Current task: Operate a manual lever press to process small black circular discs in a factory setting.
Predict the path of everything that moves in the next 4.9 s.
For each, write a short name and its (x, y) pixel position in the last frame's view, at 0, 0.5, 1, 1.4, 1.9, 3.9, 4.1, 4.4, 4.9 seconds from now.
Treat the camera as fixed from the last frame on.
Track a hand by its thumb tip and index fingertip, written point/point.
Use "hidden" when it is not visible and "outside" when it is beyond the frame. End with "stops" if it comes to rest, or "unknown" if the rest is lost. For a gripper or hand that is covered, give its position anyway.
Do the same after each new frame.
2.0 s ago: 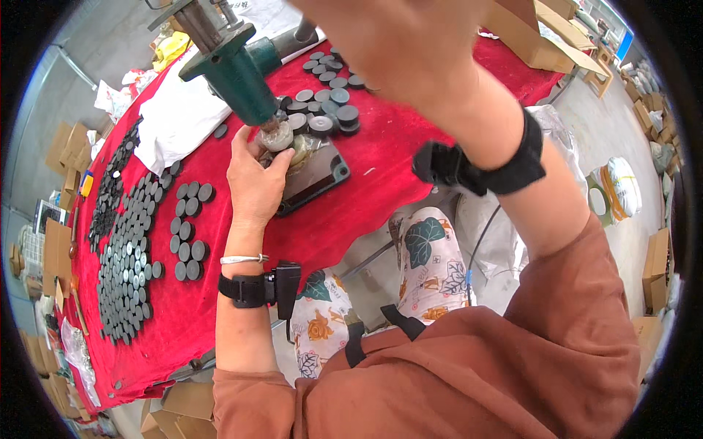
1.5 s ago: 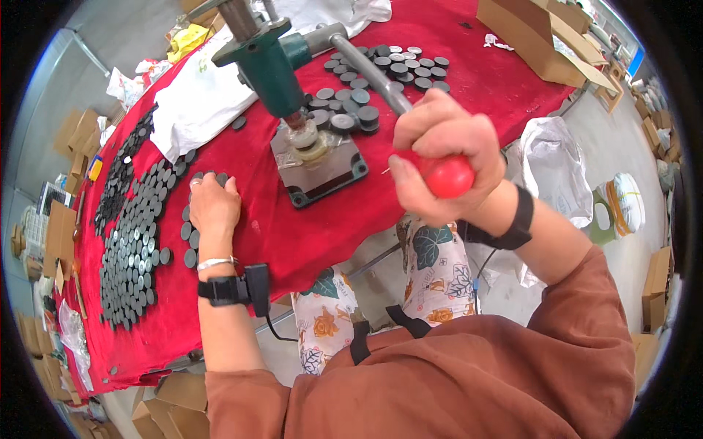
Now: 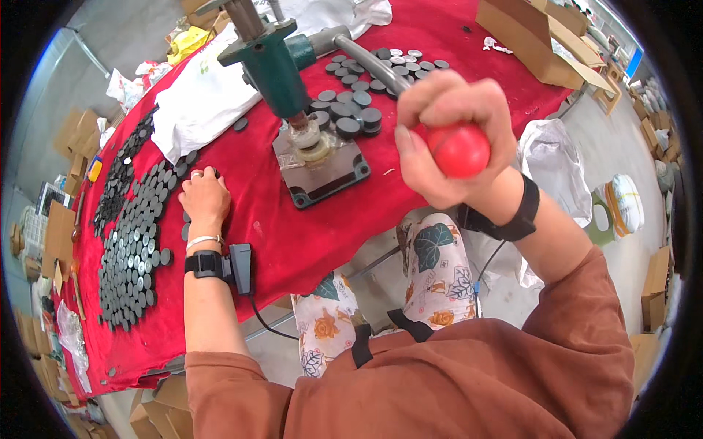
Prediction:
press lever with red knob: (384, 75) (355, 4) (390, 44) (380, 82) (355, 34) hidden hidden (366, 19) (468, 66)
black round disc: hidden hidden hidden hidden hidden (213, 178) (286, 159) (292, 152) hidden
left hand: (220, 180)/(209, 177) (303, 154)/(280, 124) (308, 149)/(275, 121) (220, 165)/(202, 159) (253, 162)/(238, 139) (221, 184)/(213, 161) (287, 165)/(261, 134) (311, 146)/(279, 115) (314, 148)/(256, 119)
right hand: (397, 128)/(424, 111) outside (384, 46)/(412, 27) (384, 158)/(416, 136) outside unknown

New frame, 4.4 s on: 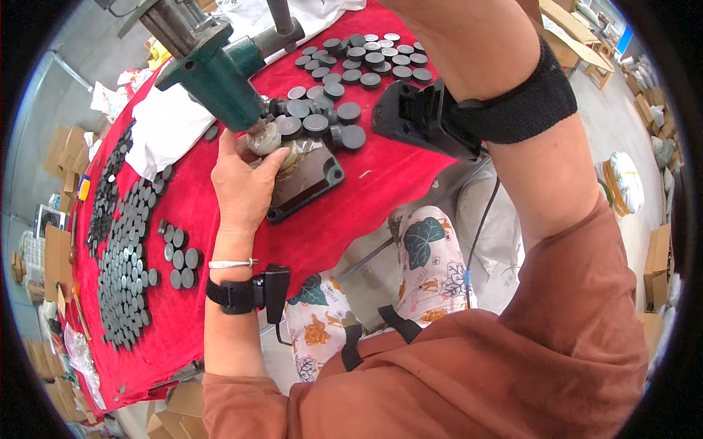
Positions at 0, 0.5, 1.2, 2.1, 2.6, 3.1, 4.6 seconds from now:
press lever with red knob: (279, 11) (439, 49) (236, 13) outside stops
black round disc: hidden hidden (259, 164) (237, 153) (237, 161) (282, 211) hidden
left hand: (281, 152)/(245, 121) (283, 154)/(221, 129) (278, 153)/(239, 130) (216, 160)/(234, 139) (218, 163)/(234, 144) (272, 207)/(270, 186) (311, 256)/(350, 212)
right hand: outside (318, 96)/(327, 45) unknown

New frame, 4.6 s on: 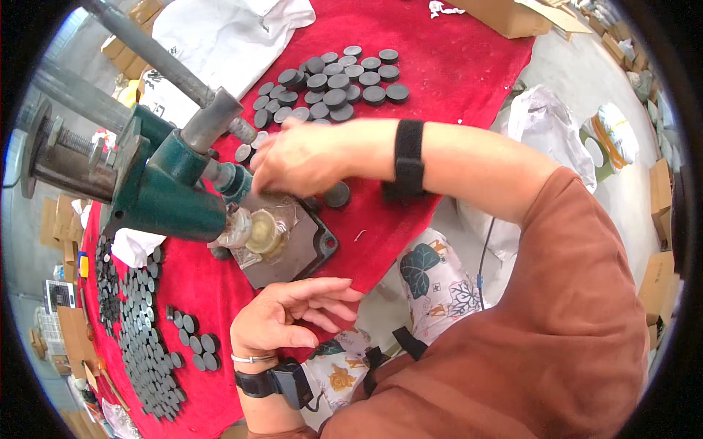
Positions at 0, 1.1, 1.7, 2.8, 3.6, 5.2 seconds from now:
black round disc: (221, 252) (199, 246) (187, 254) (266, 343) (277, 319) hidden
left hand: (318, 348)/(347, 279) (206, 248)/(191, 232) (174, 260)/(194, 246) (253, 342)/(259, 316) (261, 329)/(276, 305) unknown
right hand: (287, 188)/(278, 187) (322, 189)/(305, 165) (282, 183)/(278, 174) (278, 356)/(255, 332) (362, 287)/(363, 249) (338, 303)/(335, 264)

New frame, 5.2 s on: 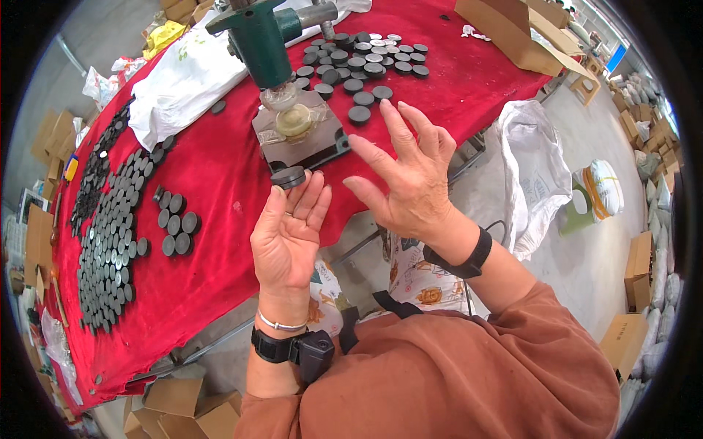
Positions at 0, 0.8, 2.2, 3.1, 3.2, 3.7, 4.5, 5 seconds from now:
right hand: (350, 185)/(360, 144) (336, 189)/(322, 166) (369, 90)/(370, 74) (375, 90)/(374, 76) stops

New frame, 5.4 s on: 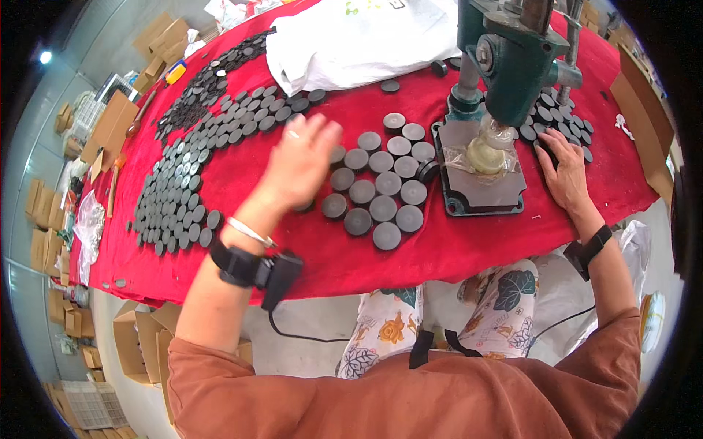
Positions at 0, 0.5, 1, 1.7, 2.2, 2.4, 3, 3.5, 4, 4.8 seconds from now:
left hand: (332, 140)/(323, 124) (303, 121)/(286, 103) (313, 105)/(309, 95) (362, 130)/(363, 110) (348, 155)/(334, 113) (367, 142)/(353, 108) (250, 113)/(245, 99) (281, 142)/(280, 123) (268, 139)/(269, 122) (270, 151)/(263, 128)

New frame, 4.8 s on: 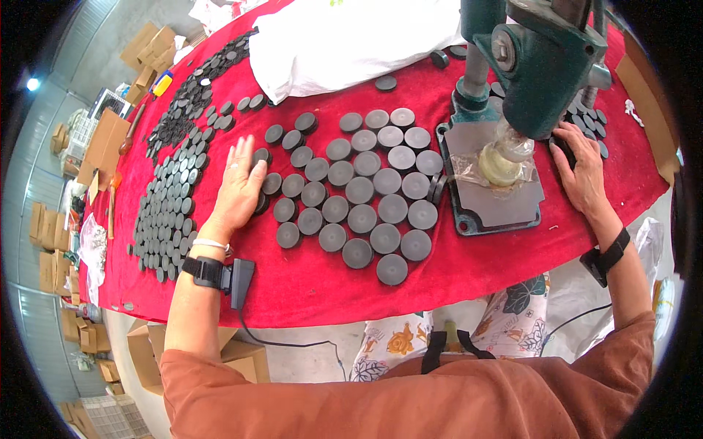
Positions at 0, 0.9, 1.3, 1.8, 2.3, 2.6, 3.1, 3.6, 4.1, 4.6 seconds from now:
black round disc: (437, 190) (437, 190) (437, 190) (437, 190) (437, 190) (437, 190) (437, 190) (437, 190) (437, 190) (417, 175)
left hand: (260, 165)/(251, 140) (245, 106)/(238, 95) (265, 125)/(264, 112) (283, 156)/(268, 135) (208, 237)/(196, 218) (237, 232)/(220, 209) (234, 208)/(215, 186) (246, 217)/(228, 193) (410, 239)/(390, 185) (417, 174)/(387, 161)
right hand: (556, 148)/(559, 132) (560, 155)/(562, 139) (562, 154)/(564, 137) (565, 142)/(565, 126) (562, 140)/(563, 125) (561, 141)/(562, 125) (558, 140)/(561, 126) (551, 140)/(556, 126) (544, 140)/(548, 127) (539, 139)/(542, 126)

